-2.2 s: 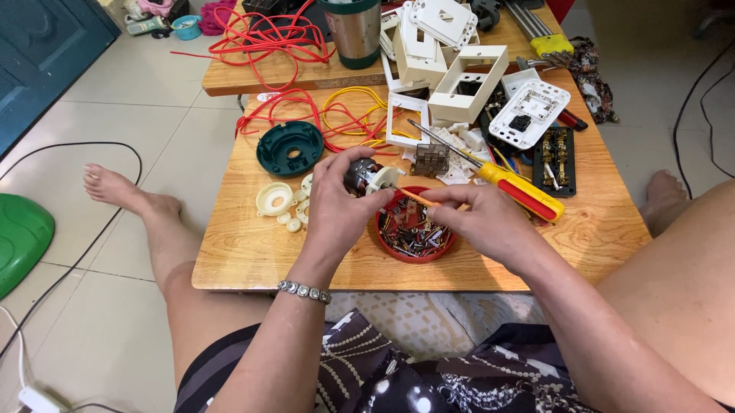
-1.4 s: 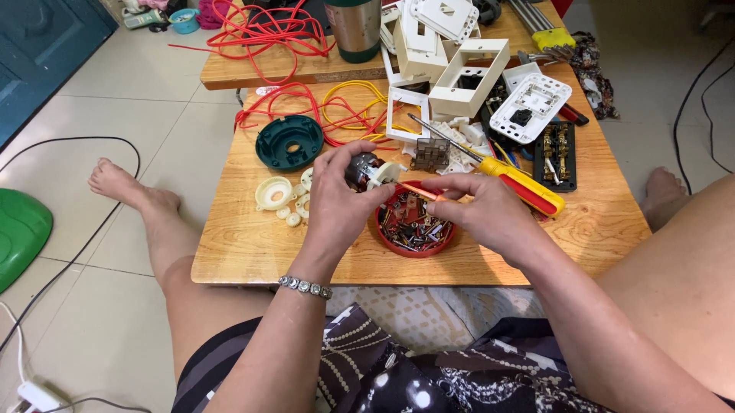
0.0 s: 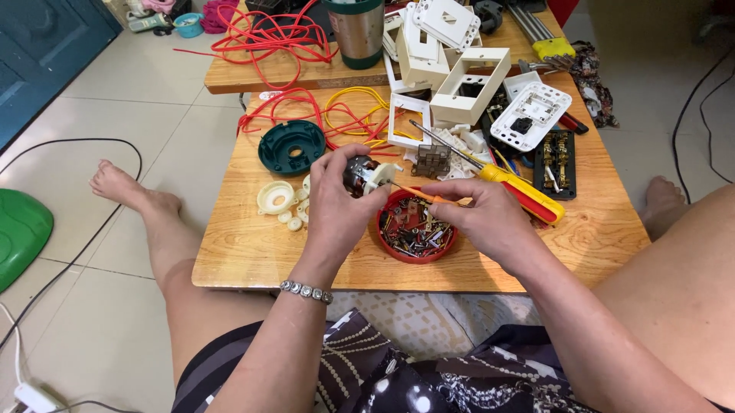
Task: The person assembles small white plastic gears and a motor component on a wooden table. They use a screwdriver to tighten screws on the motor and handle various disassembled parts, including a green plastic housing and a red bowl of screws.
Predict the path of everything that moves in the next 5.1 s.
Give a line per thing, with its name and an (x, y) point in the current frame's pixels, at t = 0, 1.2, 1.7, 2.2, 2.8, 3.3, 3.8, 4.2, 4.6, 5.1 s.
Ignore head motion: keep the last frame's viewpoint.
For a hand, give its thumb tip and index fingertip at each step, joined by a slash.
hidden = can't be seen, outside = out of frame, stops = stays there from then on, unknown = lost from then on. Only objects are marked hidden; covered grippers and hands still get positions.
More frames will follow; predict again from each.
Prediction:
small electric motor: (359, 174) (359, 173) (355, 173) (359, 176) (366, 179) (332, 173) (332, 175) (358, 177) (337, 175) (286, 165)
thin orange screwdriver: (432, 198) (429, 195) (428, 196) (428, 199) (439, 202) (434, 214) (438, 185) (425, 169) (425, 152) (402, 164)
round white plastic motor cover: (382, 176) (380, 175) (377, 176) (379, 178) (385, 188) (359, 172) (361, 174) (386, 182) (389, 167) (368, 187)
left hand: (390, 190)/(369, 149) (390, 186)/(366, 147) (389, 184)/(361, 145) (390, 191)/(367, 147) (392, 198)/(372, 153) (369, 171)/(335, 145) (375, 169)/(345, 150) (396, 173)/(370, 153) (309, 136)/(320, 147) (242, 148)/(286, 165)
right hand: (432, 216)/(424, 193) (437, 206)/(427, 191) (436, 205)/(428, 189) (439, 204)/(428, 198) (437, 223)/(430, 200) (439, 225)/(432, 215) (448, 198)/(442, 193) (406, 182)/(408, 181) (404, 167)/(411, 168) (391, 175)/(397, 165)

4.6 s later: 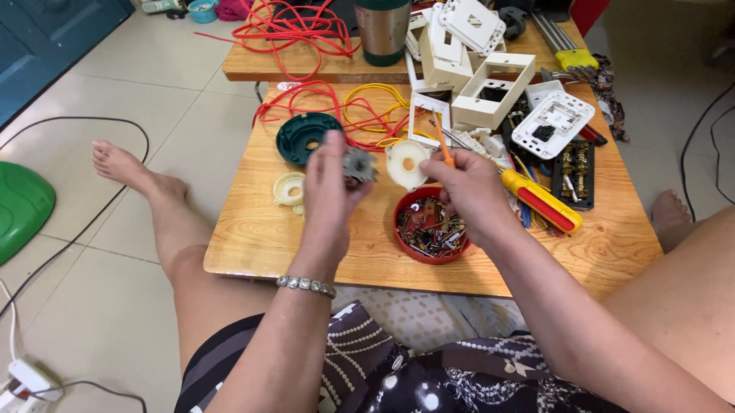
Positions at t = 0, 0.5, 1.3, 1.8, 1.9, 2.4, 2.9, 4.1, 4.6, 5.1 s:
small electric motor: (357, 168) (307, 154) (385, 174) (391, 172) (392, 169) (388, 171) (393, 167) (388, 170) stops
thin orange screwdriver: (446, 151) (420, 162) (434, 190) (440, 198) (441, 198) (441, 200) (449, 211) (446, 206) (443, 203) (443, 201)
round white plastic motor cover: (408, 164) (384, 182) hidden hidden hidden hidden hidden hidden hidden hidden
left hand: (335, 126)/(340, 138) (265, 133)/(306, 154) (412, 173)/(374, 148) (420, 185)/(378, 149) (421, 184)/(380, 148) (420, 185)/(377, 146) (424, 189)/(385, 141) stops
right hand: (423, 165)/(430, 167) (409, 172)/(414, 162) (443, 206)/(437, 188) (450, 210)/(437, 198) (450, 209)/(437, 198) (452, 208)/(438, 195) (453, 205)/(438, 202) (453, 202)/(439, 198) (442, 219)/(441, 200) (450, 203)/(439, 199)

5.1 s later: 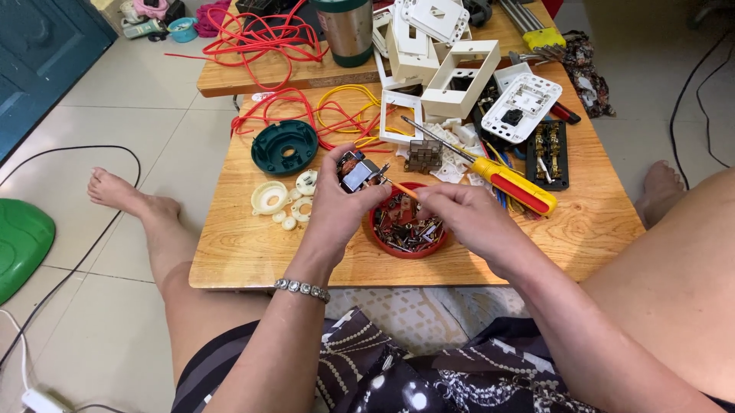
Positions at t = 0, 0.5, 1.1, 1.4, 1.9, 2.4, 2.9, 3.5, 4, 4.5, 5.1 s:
thin orange screwdriver: (416, 197) (417, 197) (427, 196) (426, 191) (426, 194) (414, 168) (410, 194) (413, 198) (415, 199) (415, 201) (428, 199)
right hand: (422, 200)/(412, 196) (422, 209)/(419, 201) (435, 219)/(424, 196) (434, 209)/(425, 189) (432, 208)/(425, 193) (404, 159)/(402, 172) (418, 201)/(408, 195) (419, 200)/(406, 193) (421, 200)/(409, 194) (413, 209)/(409, 192) (407, 218)/(404, 199)

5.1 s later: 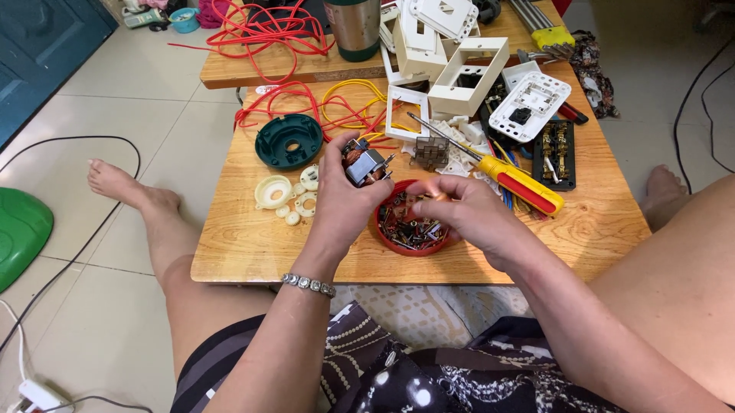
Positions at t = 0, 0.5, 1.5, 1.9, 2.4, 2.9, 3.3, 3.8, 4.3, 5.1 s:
small electric motor: (364, 164) (387, 171) (354, 154) (353, 159) (355, 160) (355, 161) (360, 164) (365, 166) (370, 167) (375, 169)
thin orange screwdriver: (434, 195) (436, 168) (436, 183) (420, 195) (426, 204) (424, 199) (428, 207) (433, 214) (433, 220) (449, 202)
left hand: (392, 186)/(357, 132) (398, 195)/(383, 129) (385, 171)/(342, 129) (384, 172)/(343, 133) (385, 177)/(346, 134) (385, 177)/(345, 131) (389, 182)/(350, 135) (393, 186)/(356, 138) (397, 190)/(362, 136) (399, 192)/(369, 137)
right hand: (412, 214)/(409, 195) (411, 179)/(413, 181) (425, 185)/(423, 173) (416, 199)/(407, 184) (421, 189)/(407, 179) (415, 201)/(412, 180) (408, 210)/(408, 189) (413, 197)/(407, 199) (410, 205)/(410, 201) (417, 177)/(415, 189)

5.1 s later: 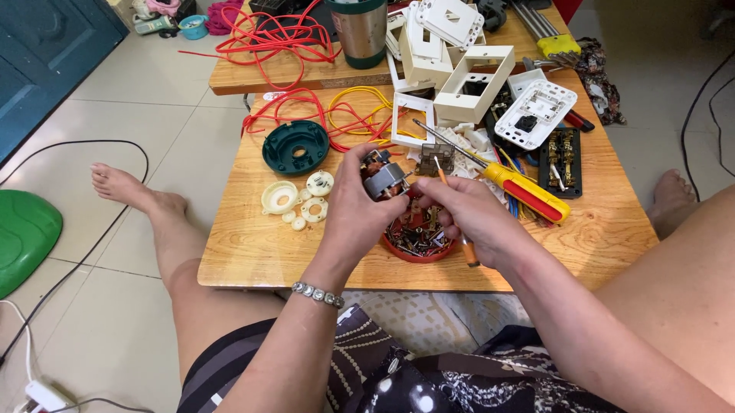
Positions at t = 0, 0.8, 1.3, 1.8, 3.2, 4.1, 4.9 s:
small electric motor: (382, 177) (367, 170) (357, 170) (358, 169) (376, 173) (370, 176) (370, 178)
thin orange screwdriver: (455, 210) (451, 189) (442, 199) (448, 193) (422, 195) stops
left hand: (406, 199)/(376, 145) (396, 189)/(357, 143) (389, 180)/(345, 152) (389, 177)/(344, 152) (403, 184)/(362, 155) (400, 191)/(360, 147) (391, 203)/(362, 142)
right hand: (424, 185)/(421, 197) (430, 201)/(426, 200) (431, 216)/(434, 221) (437, 207)/(438, 209) (422, 205)/(414, 181) (429, 202)/(415, 186) (419, 207)/(412, 186)

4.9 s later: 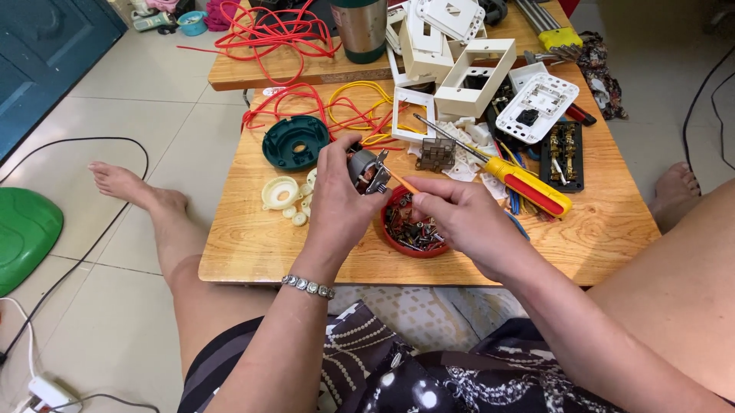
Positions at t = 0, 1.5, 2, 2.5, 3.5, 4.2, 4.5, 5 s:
small electric motor: (366, 171) (369, 170) (368, 171) (368, 171) (373, 172) (404, 185) (407, 187) (409, 189)
thin orange screwdriver: (416, 192) (417, 192) (419, 194) (419, 193) (419, 194) (454, 183) (456, 184) (450, 200)
left hand: (388, 196)/(359, 135) (389, 196)/(363, 133) (385, 199)/(360, 135) (384, 198)/(359, 137) (388, 200)/(365, 136) (402, 215)/(403, 143) (397, 215)/(409, 144) (402, 221)/(413, 146)
right hand: (416, 200)/(409, 178) (418, 195)/(409, 186) (425, 197)/(413, 186) (422, 202)/(417, 188) (425, 192)/(416, 198) (429, 184)/(427, 191) (427, 188)/(430, 191) (426, 194)/(427, 189)

